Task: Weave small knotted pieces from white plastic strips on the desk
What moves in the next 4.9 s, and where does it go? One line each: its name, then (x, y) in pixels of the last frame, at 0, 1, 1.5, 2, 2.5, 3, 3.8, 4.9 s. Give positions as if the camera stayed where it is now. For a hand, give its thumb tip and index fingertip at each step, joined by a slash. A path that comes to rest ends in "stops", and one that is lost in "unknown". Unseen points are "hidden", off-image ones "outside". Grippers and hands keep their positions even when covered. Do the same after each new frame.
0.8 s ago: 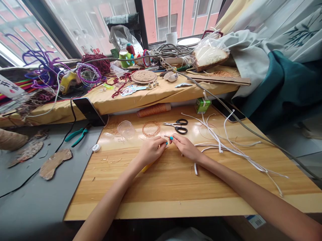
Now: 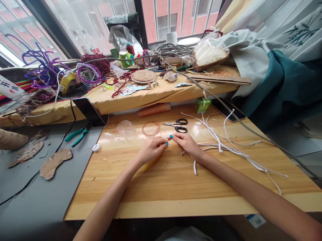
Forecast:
left hand: (166, 144)/(169, 146) (163, 139)/(165, 138) (167, 143)/(167, 138) (168, 145)/(173, 143) (162, 136)/(164, 131) (159, 134)/(162, 130) (160, 135)/(159, 137) (163, 135)/(163, 132)

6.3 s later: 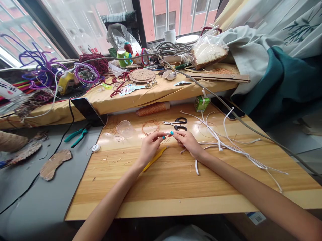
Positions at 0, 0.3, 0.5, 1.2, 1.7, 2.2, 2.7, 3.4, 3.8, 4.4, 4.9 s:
left hand: (165, 138)/(167, 135) (166, 139)/(166, 137) (165, 139)/(165, 138) (168, 139)/(166, 140) (168, 139)/(167, 139) (170, 141)/(168, 141) (169, 139)/(167, 139) (169, 139)/(167, 138) (169, 139)/(168, 137) (169, 139)/(168, 138) (170, 142)/(169, 138)
right hand: (172, 132)/(168, 136) (172, 133)/(169, 138) (172, 133)/(169, 137) (172, 134)/(170, 137) (172, 133)/(170, 138) (172, 134)/(170, 132) (172, 134)/(170, 133) (171, 136)/(167, 136) (172, 133)/(170, 137) (172, 134)/(168, 136) (177, 128)/(173, 131)

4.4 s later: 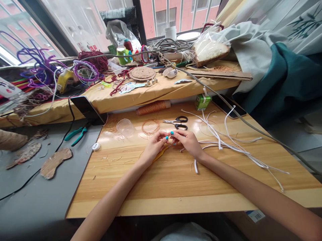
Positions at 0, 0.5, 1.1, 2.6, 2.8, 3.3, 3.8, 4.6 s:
small knotted white strip piece with orange thread: (170, 137) (175, 133) (176, 136) (172, 129) (171, 130) (167, 147) (177, 151) (161, 138)
left hand: (170, 138)/(168, 136) (171, 140)/(170, 137) (170, 146)/(175, 145) (162, 137)/(164, 140) (158, 136)/(160, 139) (166, 143)/(166, 148) (174, 148)/(175, 151) (162, 132)/(166, 131)
right hand: (173, 133)/(169, 135) (178, 127)/(173, 130) (176, 128)/(174, 130) (191, 116)/(187, 120) (188, 121)/(185, 125) (171, 139)/(172, 145) (173, 144)/(173, 146) (181, 126)/(176, 123)

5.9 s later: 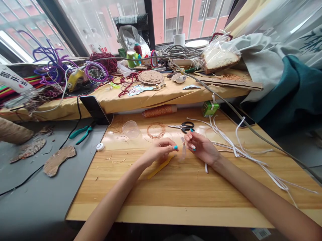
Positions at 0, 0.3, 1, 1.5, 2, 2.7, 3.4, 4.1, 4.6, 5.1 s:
small knotted white strip piece with orange thread: (184, 145) (175, 148) (177, 156) (178, 156) (182, 143) (177, 136) (173, 134) (171, 132) (169, 131) (167, 131)
black-handled scissors: (183, 127) (183, 127) (183, 127) (183, 127) (183, 127) (183, 127) (189, 132) (177, 149) stops
left hand: (176, 147)/(177, 151) (173, 146)/(173, 151) (180, 152)/(177, 159) (181, 153)/(178, 159) (175, 144)/(174, 134) (177, 143)/(177, 149) (174, 140)/(175, 146) unknown
right hand: (189, 132)/(191, 139) (183, 138)/(184, 144) (175, 150)/(175, 159) (175, 150)/(175, 159) (190, 131)/(195, 140) (187, 134)/(184, 136) (194, 135)/(194, 134) (178, 153)/(174, 157) (175, 149)/(175, 159) (176, 149)/(179, 159)

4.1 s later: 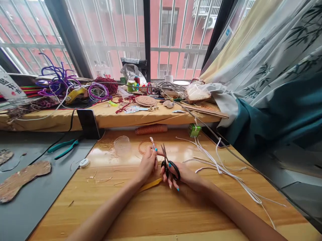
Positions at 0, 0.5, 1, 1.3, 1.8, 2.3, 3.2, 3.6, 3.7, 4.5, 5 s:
small knotted white strip piece with orange thread: (161, 147) (159, 146) (157, 147) (159, 147) (159, 148) (160, 146) (165, 154) (166, 157) (166, 158) stops
black-handled scissors: (167, 163) (166, 162) (168, 161) (165, 165) (164, 165) (181, 144) stops
right hand: (168, 165)/(163, 172) (165, 162)/(164, 174) (166, 162)/(168, 175) (163, 167)/(167, 179) (162, 167)/(168, 179) (183, 148)/(184, 139) (175, 162)/(166, 153) (178, 159)/(172, 159) (178, 159)/(171, 159) (170, 160)/(166, 163) (169, 159)/(167, 166)

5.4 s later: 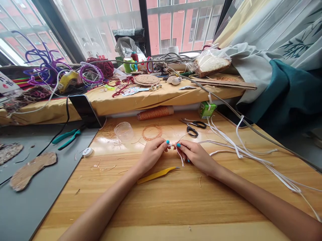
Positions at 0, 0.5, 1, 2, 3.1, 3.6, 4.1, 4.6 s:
small knotted white strip piece with orange thread: (174, 146) (173, 146) (173, 156) (174, 160) (181, 162) (186, 162) (192, 162) (200, 157)
left hand: (168, 142)/(168, 151) (166, 139)/(169, 147) (170, 145)/(170, 144) (172, 148)/(169, 146) (170, 142)/(171, 145) (169, 144)/(173, 146) (170, 147)/(175, 150) (172, 150)/(176, 153)
right hand: (178, 144)/(177, 154) (178, 145)/(179, 155) (174, 155)/(175, 164) (173, 156)/(172, 161) (175, 156)/(180, 162) (175, 153)/(181, 159) (176, 154)/(182, 159) (182, 154)/(190, 157)

